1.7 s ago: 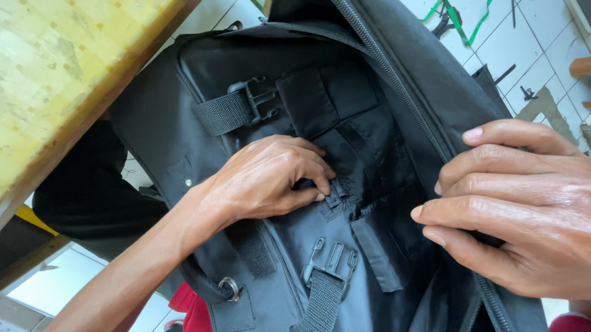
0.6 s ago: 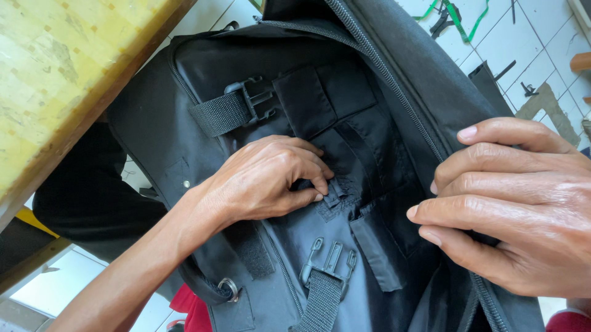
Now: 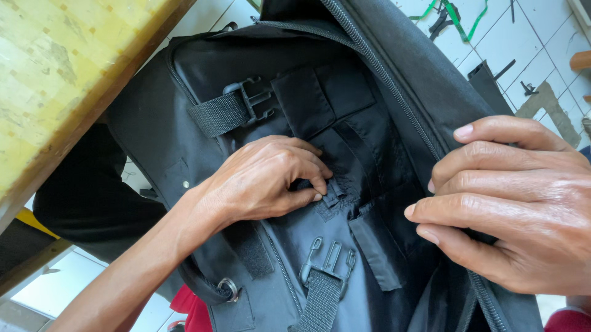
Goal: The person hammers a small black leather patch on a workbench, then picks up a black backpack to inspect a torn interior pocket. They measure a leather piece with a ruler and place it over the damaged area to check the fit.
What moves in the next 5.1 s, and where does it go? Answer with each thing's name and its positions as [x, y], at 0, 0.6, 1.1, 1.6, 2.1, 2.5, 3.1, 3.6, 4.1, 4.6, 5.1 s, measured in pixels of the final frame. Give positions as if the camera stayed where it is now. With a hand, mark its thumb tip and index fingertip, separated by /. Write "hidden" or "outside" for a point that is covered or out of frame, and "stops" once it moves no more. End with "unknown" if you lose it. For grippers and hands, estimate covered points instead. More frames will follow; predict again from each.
left hand: [316, 193]/[321, 197] [317, 194]/[320, 197] [316, 193]/[322, 197] [327, 180]/[338, 166] [335, 181]/[337, 178] [335, 181]/[338, 177] [337, 178]/[338, 177] [334, 177]/[337, 176] [335, 177]/[338, 176] [332, 175]/[339, 163] [307, 166]/[335, 147]
right hand: [415, 219]/[414, 218] [414, 218]/[414, 218] [413, 219]/[414, 219] [414, 214]/[412, 213] [418, 213]/[416, 212] [413, 216]/[412, 215] [412, 219]/[412, 219] [410, 220]/[409, 217] [410, 219]/[409, 218] [410, 221]/[410, 221] [403, 223]/[404, 223]

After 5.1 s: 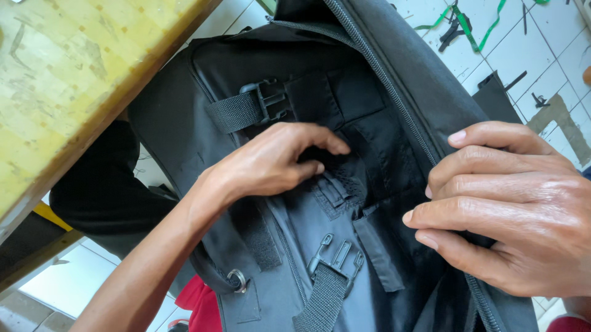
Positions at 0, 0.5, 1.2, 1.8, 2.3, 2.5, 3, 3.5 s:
black backpack: [340, 172] [339, 170] [330, 171] [331, 170] [331, 168] [333, 170] [329, 169] [320, 172]
left hand: [318, 167]/[346, 150] [322, 172]/[342, 166] [294, 143]/[340, 136] [300, 169]/[328, 152] [292, 160]/[327, 157] [298, 159]/[327, 155] [279, 123]/[299, 99] [256, 103]/[236, 100]
right hand: [414, 224]/[414, 224] [412, 221]/[412, 224] [417, 222]/[411, 218] [412, 224]/[401, 215] [402, 225]/[398, 225] [403, 226]/[400, 227] [410, 228]/[406, 228] [403, 231]/[399, 228]

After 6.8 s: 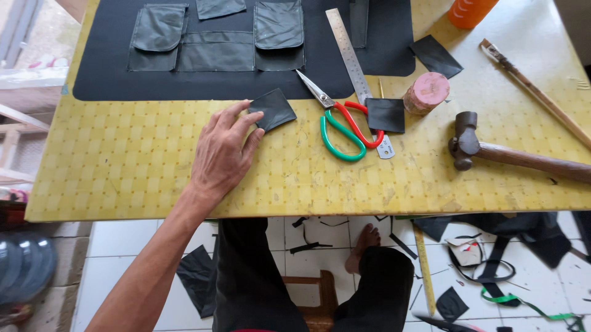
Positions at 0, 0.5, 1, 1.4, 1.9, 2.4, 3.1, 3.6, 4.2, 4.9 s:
square black leather piece: [272, 110] [283, 109] [280, 114] [280, 133] [273, 133] [273, 133] [270, 132] [245, 178] [237, 177] [239, 179]
steel ruler: [358, 81] [358, 81] [358, 81] [358, 81] [358, 81] [361, 77] [377, 72] [361, 179] [330, 233] [321, 236]
black leather patch with folded edges: [385, 114] [385, 114] [385, 114] [385, 114] [385, 114] [385, 114] [378, 128] [370, 148] stops
left hand: [260, 130]/[261, 116] [269, 130]/[268, 100] [270, 137]/[268, 114] [263, 139]/[262, 126] [262, 142]/[261, 125] [264, 150]/[265, 132] [269, 160]/[273, 143] [245, 229]/[244, 193] [239, 234]/[237, 204] [238, 229]/[237, 207]

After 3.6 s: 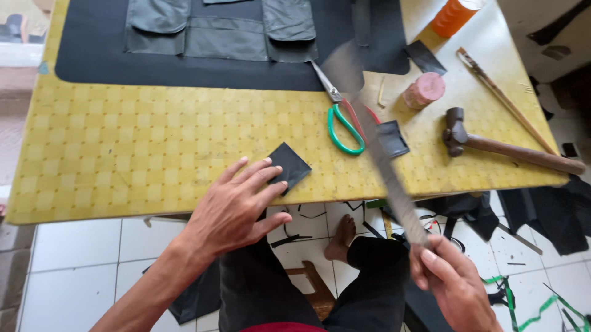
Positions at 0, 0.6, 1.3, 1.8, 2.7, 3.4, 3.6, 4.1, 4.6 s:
steel ruler: [384, 168] [345, 220] [337, 224] [336, 223] [338, 219] [339, 219] [386, 196] [413, 206] [345, 207]
left hand: [291, 218]/[285, 183] [292, 222]/[282, 194] [292, 217]/[284, 196] [293, 218]/[285, 196] [292, 210]/[286, 193] [290, 203]/[285, 194] [287, 200]/[282, 196] [264, 188]/[268, 185] [259, 186]/[267, 150]
right hand: [427, 253]/[420, 257] [405, 269]/[397, 281] [395, 269]/[391, 285] [394, 268]/[386, 280] [395, 265]/[387, 277] [399, 267]/[390, 276] [433, 265]/[422, 273] [469, 252]/[461, 248] [405, 224]/[405, 231]

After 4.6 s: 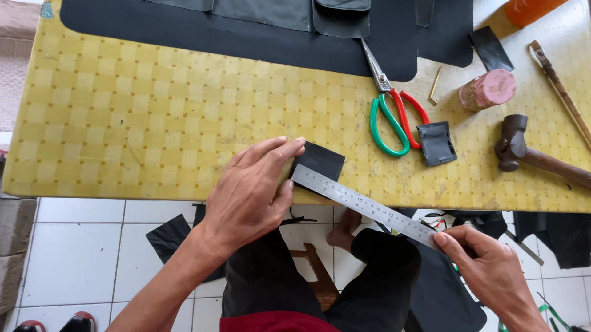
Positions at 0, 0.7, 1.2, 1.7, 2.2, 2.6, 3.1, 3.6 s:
steel ruler: [369, 208] [366, 206] [363, 205] [361, 204] [362, 204] [363, 205] [362, 204] [408, 234]
right hand: [438, 239]/[434, 245] [434, 231]/[433, 234] [430, 230]/[432, 237] [430, 229]/[429, 236] [431, 228]/[430, 237] [431, 228]/[431, 237] [432, 228]/[431, 237] [439, 268]/[428, 280]

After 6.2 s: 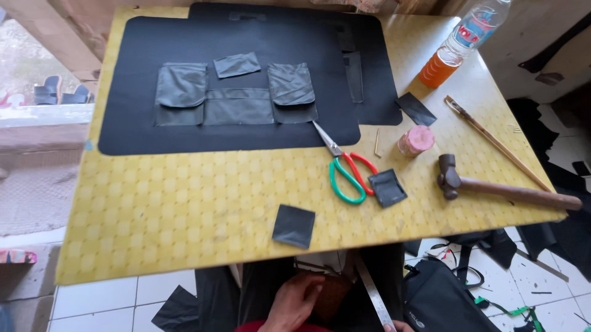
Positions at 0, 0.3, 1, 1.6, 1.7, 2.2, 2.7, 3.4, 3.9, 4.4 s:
square black leather piece: [294, 226] [294, 226] [294, 226] [289, 226] [269, 197] [235, 54] [257, 64] [343, 89] [368, 162] [316, 212]
steel ruler: hidden [345, 320] [384, 278] [348, 225] [325, 208] [277, 173] [272, 165] stops
rectangular black leather piece: [237, 65] [237, 65] [237, 65] [237, 65] [237, 65] [237, 65] [237, 65] [237, 64] [261, 135] [271, 208]
left hand: [318, 287]/[324, 281] [239, 263]/[239, 256] [250, 223]/[238, 206] [280, 217]/[275, 216] [257, 190]/[251, 186] [220, 52]/[220, 54] [238, 62]/[236, 57] [233, 74]/[222, 60] [245, 138]/[248, 132] [264, 223]/[260, 214]

